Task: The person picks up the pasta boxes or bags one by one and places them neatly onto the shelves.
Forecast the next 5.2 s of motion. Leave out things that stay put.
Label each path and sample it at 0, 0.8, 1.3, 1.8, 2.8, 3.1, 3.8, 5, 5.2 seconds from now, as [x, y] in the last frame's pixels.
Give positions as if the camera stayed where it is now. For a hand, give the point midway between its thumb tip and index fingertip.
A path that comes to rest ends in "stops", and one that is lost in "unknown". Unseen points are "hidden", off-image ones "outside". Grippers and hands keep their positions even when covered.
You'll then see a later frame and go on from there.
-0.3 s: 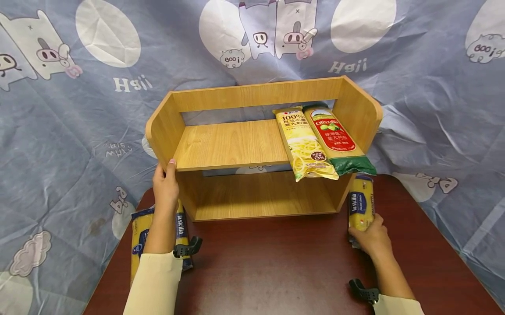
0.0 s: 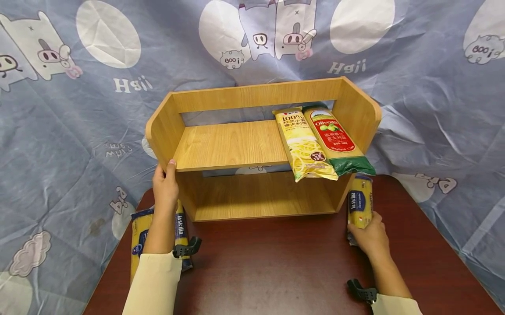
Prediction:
la sicilia spaghetti bag: [360, 207] [362, 204] [366, 199] [372, 194] [385, 180] [392, 174] [401, 159] [398, 143] [384, 144]
right hand: [369, 219] [372, 214] [379, 209] [385, 206] [397, 196] [405, 191] [414, 180] [411, 171] [399, 171]

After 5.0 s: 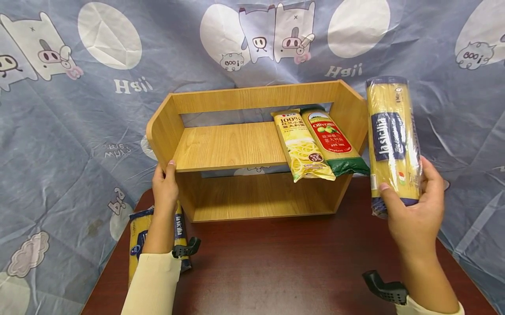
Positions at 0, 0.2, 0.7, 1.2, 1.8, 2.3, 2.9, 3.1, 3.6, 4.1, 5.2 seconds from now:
la sicilia spaghetti bag: [393, 144] [380, 145] [348, 149] [318, 154] [289, 159] [272, 165] [271, 168] [271, 167] [270, 161] [270, 161] [269, 151]
right hand: [406, 172] [394, 171] [366, 174] [335, 175] [306, 179] [288, 184] [284, 182] [282, 179] [286, 174] [287, 195] [265, 183]

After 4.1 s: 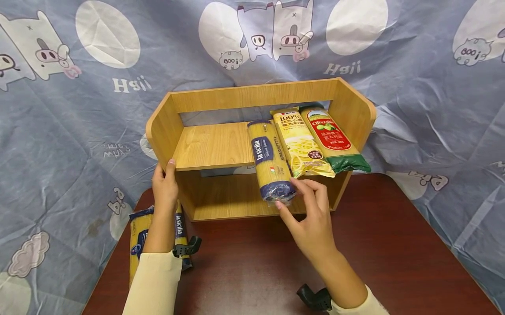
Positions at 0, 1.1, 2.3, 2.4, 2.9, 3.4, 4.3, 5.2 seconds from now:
la sicilia spaghetti bag: [270, 159] [268, 149] [268, 144] stops
left hand: [175, 156] [176, 157] [175, 157] [175, 157] [168, 169] [153, 198] [130, 248] [139, 266]
right hand: [287, 193] [265, 181] [268, 170] [273, 169] [314, 147] [357, 124] [368, 108] [370, 109]

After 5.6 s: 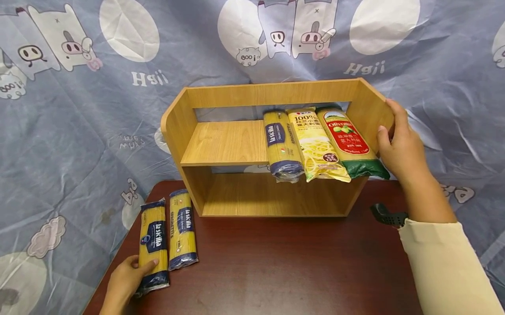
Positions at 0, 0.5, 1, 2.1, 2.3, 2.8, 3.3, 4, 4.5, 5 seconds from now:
la sicilia spaghetti bag with round blue emblem: [154, 245] [154, 248] [153, 247] [153, 248] [154, 247] [156, 245] [159, 241] [159, 236] hidden hidden
left hand: [153, 261] [158, 264] [157, 260] [157, 254] [157, 254] [156, 253] [156, 247] [154, 243] [151, 239] [153, 237]

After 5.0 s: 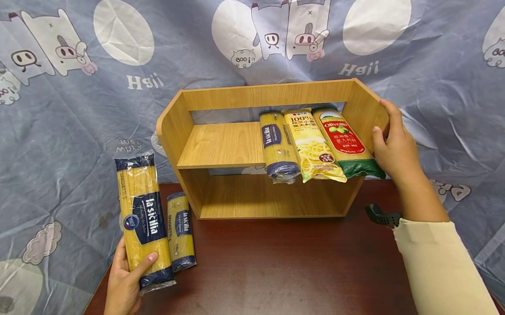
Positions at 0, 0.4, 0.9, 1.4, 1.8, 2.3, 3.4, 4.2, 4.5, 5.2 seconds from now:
la sicilia spaghetti bag with round blue emblem: [144, 223] [141, 221] [146, 218] [166, 213] [180, 209] [190, 207] [199, 197] [203, 182] [208, 174] [213, 162]
left hand: [150, 241] [150, 241] [154, 239] [169, 234] [181, 231] [192, 226] [200, 211] [203, 192] [206, 182] [209, 171]

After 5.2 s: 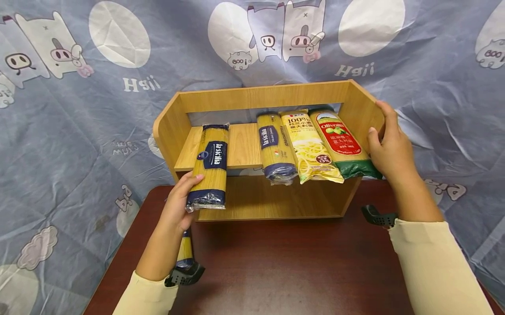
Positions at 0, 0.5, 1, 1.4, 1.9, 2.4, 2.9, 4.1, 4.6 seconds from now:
la sicilia spaghetti bag with round blue emblem: [211, 164] [211, 163] [212, 164] [216, 162] [227, 157] [238, 154] [247, 149] stops
left hand: [206, 173] [203, 182] [220, 199] [224, 193] [236, 186] [246, 181] [258, 175] [246, 176] [223, 183]

